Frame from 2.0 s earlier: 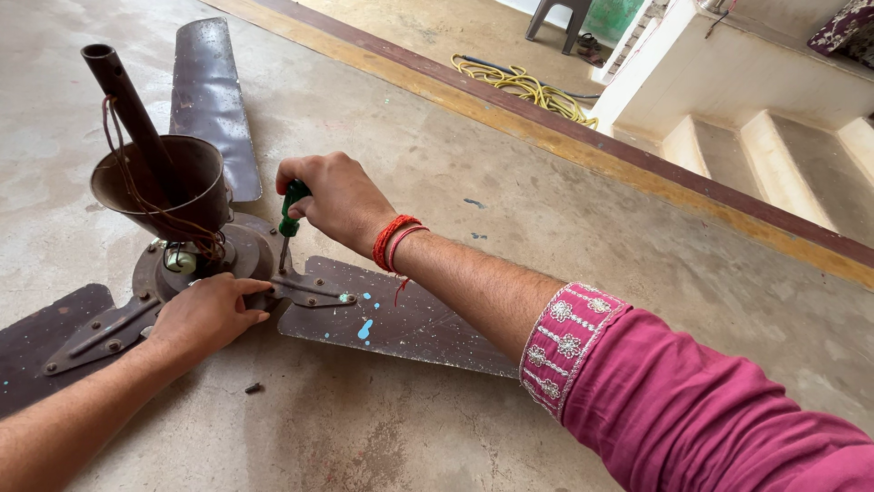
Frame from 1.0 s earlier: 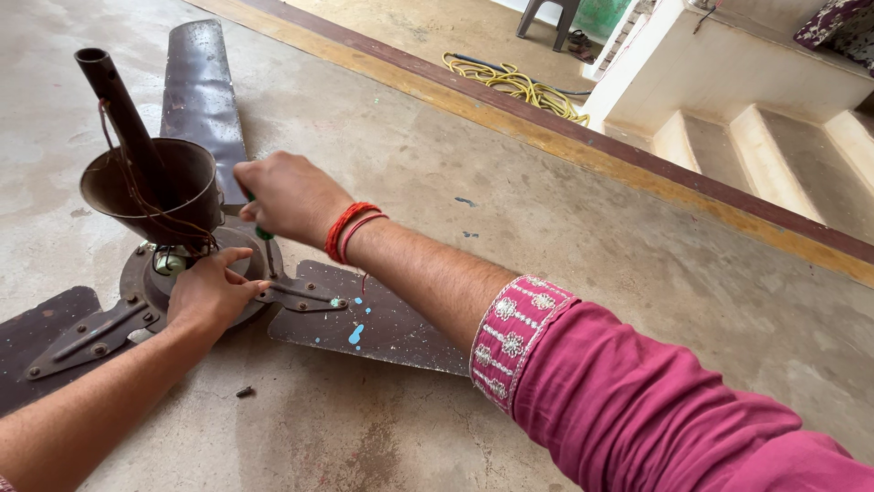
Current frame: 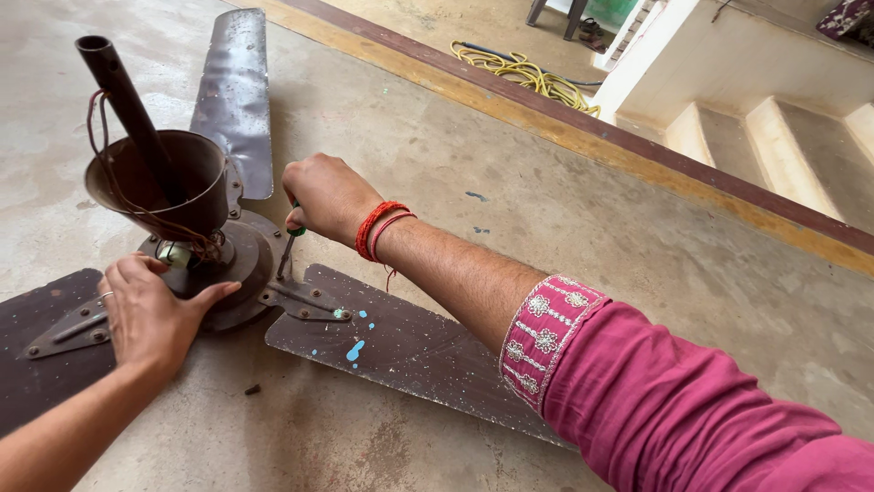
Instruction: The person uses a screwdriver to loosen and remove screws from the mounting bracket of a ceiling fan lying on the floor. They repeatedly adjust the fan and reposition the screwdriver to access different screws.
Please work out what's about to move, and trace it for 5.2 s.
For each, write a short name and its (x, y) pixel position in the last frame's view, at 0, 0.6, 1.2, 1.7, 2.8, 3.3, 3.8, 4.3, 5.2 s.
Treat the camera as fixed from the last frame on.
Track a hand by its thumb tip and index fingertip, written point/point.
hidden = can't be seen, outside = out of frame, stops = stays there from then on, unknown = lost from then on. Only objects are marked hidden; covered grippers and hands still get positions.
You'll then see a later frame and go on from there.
left hand: (234, 290)/(144, 264) (239, 292)/(175, 249) (241, 287)/(160, 248) (243, 277)/(169, 247) (257, 270)/(170, 242) (257, 267)/(168, 239) (258, 270)/(173, 241) (258, 268)/(175, 240) (260, 265)/(180, 245)
right hand: (287, 226)/(303, 207) (290, 222)/(289, 211) (278, 220)/(294, 212) (287, 212)/(305, 205) (305, 215)/(309, 201) (313, 201)/(317, 213) stops

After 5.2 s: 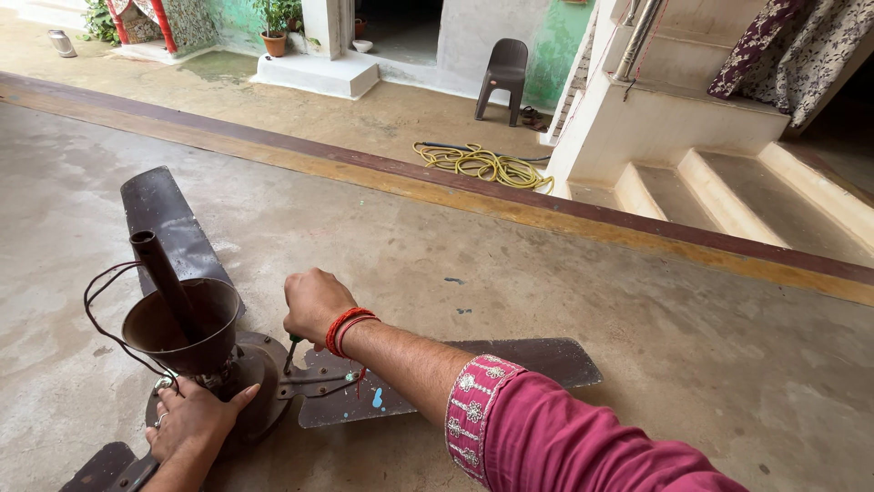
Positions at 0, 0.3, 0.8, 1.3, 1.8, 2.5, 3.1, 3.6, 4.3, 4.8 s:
green-handled screwdriver: (295, 336) (298, 336) (284, 345) (285, 345) (287, 346) (288, 348) (281, 356) (284, 354) (282, 351) (278, 351)
left hand: (260, 388)/(181, 384) (260, 389)/(180, 383) (259, 392)/(181, 382) (256, 393)/(171, 377) (255, 395)/(176, 377) (257, 398)/(175, 372) (243, 406)/(179, 368) (248, 410)/(180, 370) (246, 407)/(175, 379) (242, 400)/(172, 378)
right hand: (302, 317)/(303, 318) (301, 315)/(303, 312) (289, 323)/(283, 325) (286, 331)/(284, 325) (283, 345)/(294, 336) (292, 353)/(296, 347) (275, 378)/(286, 356) (271, 334)/(263, 320) (281, 330)/(278, 345) (262, 344)/(263, 308)

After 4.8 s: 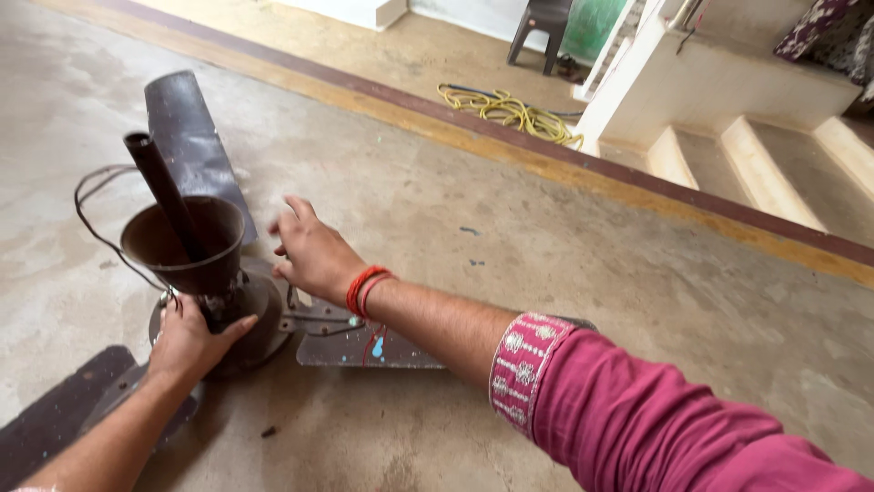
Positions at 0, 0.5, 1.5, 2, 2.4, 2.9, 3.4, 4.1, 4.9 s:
left hand: (253, 324)/(185, 296) (261, 324)/(189, 298) (260, 320)/(189, 299) (258, 323)/(188, 302) (260, 321)/(189, 299) (261, 322)/(191, 299) (262, 328)/(189, 294) (262, 333)/(190, 298) (296, 356)/(264, 338)
right hand: (274, 268)/(276, 232) (285, 278)/(304, 263) (293, 269)/(297, 255) (291, 266)/(297, 252) (290, 268)/(297, 254) (293, 267)/(296, 254) (295, 269)/(290, 268) (307, 274)/(301, 278) (301, 273)/(289, 275)

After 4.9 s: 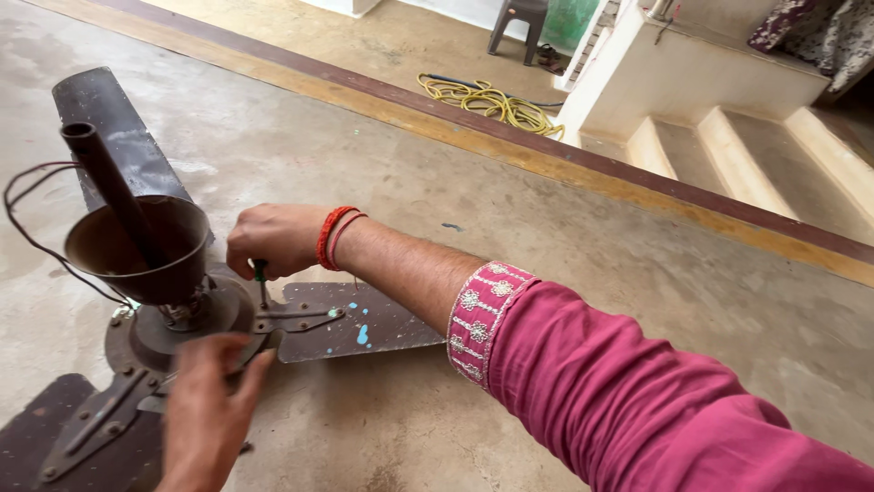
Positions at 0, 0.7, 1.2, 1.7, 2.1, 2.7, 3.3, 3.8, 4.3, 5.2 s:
brown three-blade ceiling fan: (180, 310) (195, 305) (194, 309) (195, 308) (193, 310) (190, 310) (197, 305) (200, 298) (198, 303) (190, 308)
green-handled screwdriver: (259, 269) (271, 253) (267, 253) (269, 257) (266, 257) (270, 253) (266, 250) (258, 241) (270, 246) (279, 263)
left hand: (266, 361)/(231, 343) (287, 282)/(250, 260) (286, 303)/(252, 276) (274, 307)/(248, 285) (282, 276)/(268, 262) (281, 261)/(275, 277) (277, 314)/(248, 317) (273, 334)/(155, 317) (255, 359)/(153, 305) (249, 354)/(151, 303)
right hand: (270, 272)/(256, 274) (278, 260)/(254, 245) (280, 265)/(262, 246) (282, 266)/(267, 252) (274, 255)/(263, 252) (249, 255)/(280, 219) (261, 244)/(266, 232) (261, 255)/(253, 242) (274, 241)/(260, 241) (280, 253)/(278, 237)

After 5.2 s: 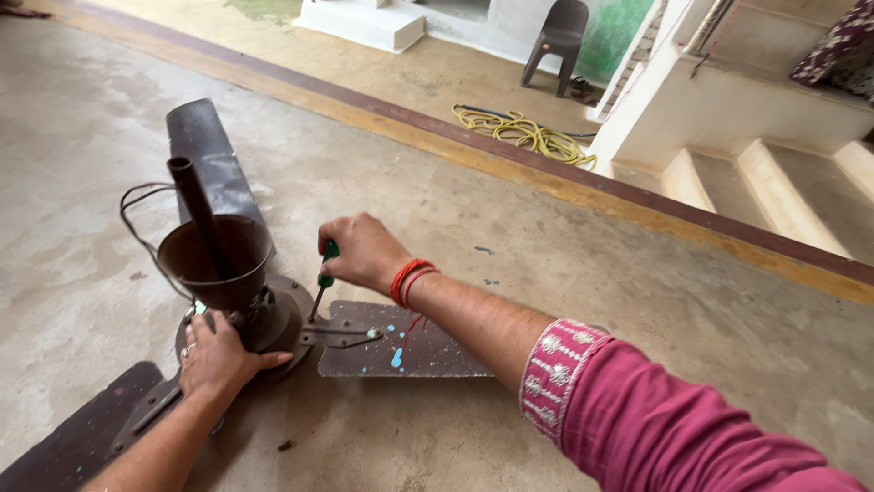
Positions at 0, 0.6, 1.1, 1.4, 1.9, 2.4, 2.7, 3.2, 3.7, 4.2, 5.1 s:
green-handled screwdriver: (326, 276) (329, 273) (329, 272) (327, 274) (323, 275) (324, 276) (314, 282) (312, 287) (317, 291) (317, 284) (309, 273)
left hand: (291, 361)/(210, 308) (284, 358)/(216, 307) (283, 359)/(216, 306) (284, 360)/(219, 306) (286, 356)/(220, 305) (284, 361)/(217, 305) (284, 363)/(216, 304) (284, 367)/(216, 305) (281, 368)/(216, 308) (277, 359)/(223, 342) (322, 286)/(313, 299)
right hand: (328, 267)/(327, 253) (337, 259)/(334, 251) (336, 260)/(335, 250) (334, 261)/(333, 253) (333, 259)/(327, 253) (335, 259)/(330, 253) (321, 265)/(315, 261) (317, 270)/(307, 265) (328, 283)/(312, 286) (323, 269)/(313, 284) (299, 273)/(322, 248)

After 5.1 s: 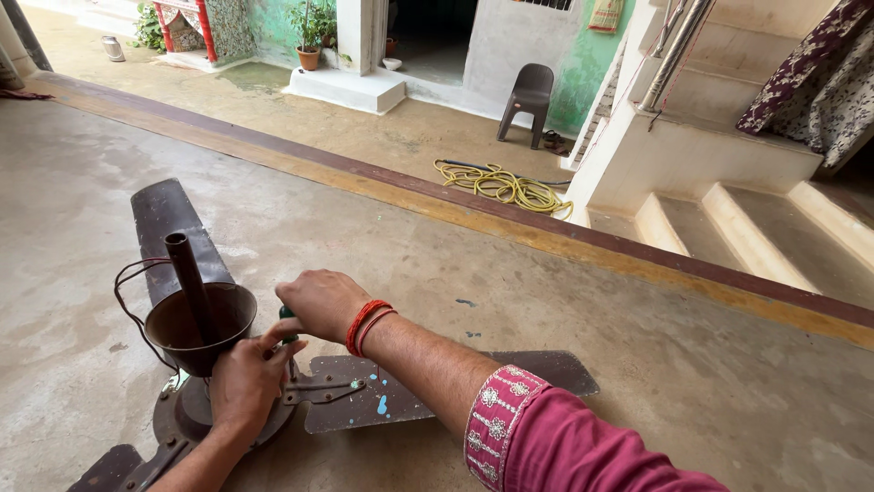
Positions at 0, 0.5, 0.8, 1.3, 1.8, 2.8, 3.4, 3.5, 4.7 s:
brown three-blade ceiling fan: (224, 381) (226, 378) (222, 381) (225, 375) (231, 371) (234, 374) (242, 384) (242, 385) (227, 384)
green-handled screwdriver: (288, 332) (294, 331) (299, 329) (302, 328) (295, 330) (299, 315) (292, 322) (292, 323) (285, 349)
left hand: (302, 344)/(293, 358) (306, 345)/(298, 330) (307, 344)/(300, 326) (311, 340)/(306, 322) (308, 339)/(303, 331) (307, 327)/(300, 325) (303, 457)/(202, 421) (296, 462)/(201, 426) (276, 411)/(174, 388)
right hand: (277, 333)/(302, 307) (294, 315)/(295, 315) (302, 316)/(303, 313) (306, 314)/(305, 311) (300, 322)/(301, 321) (280, 321)/(310, 306) (280, 316)/(300, 302) (278, 316)/(297, 300) (270, 337)/(291, 328)

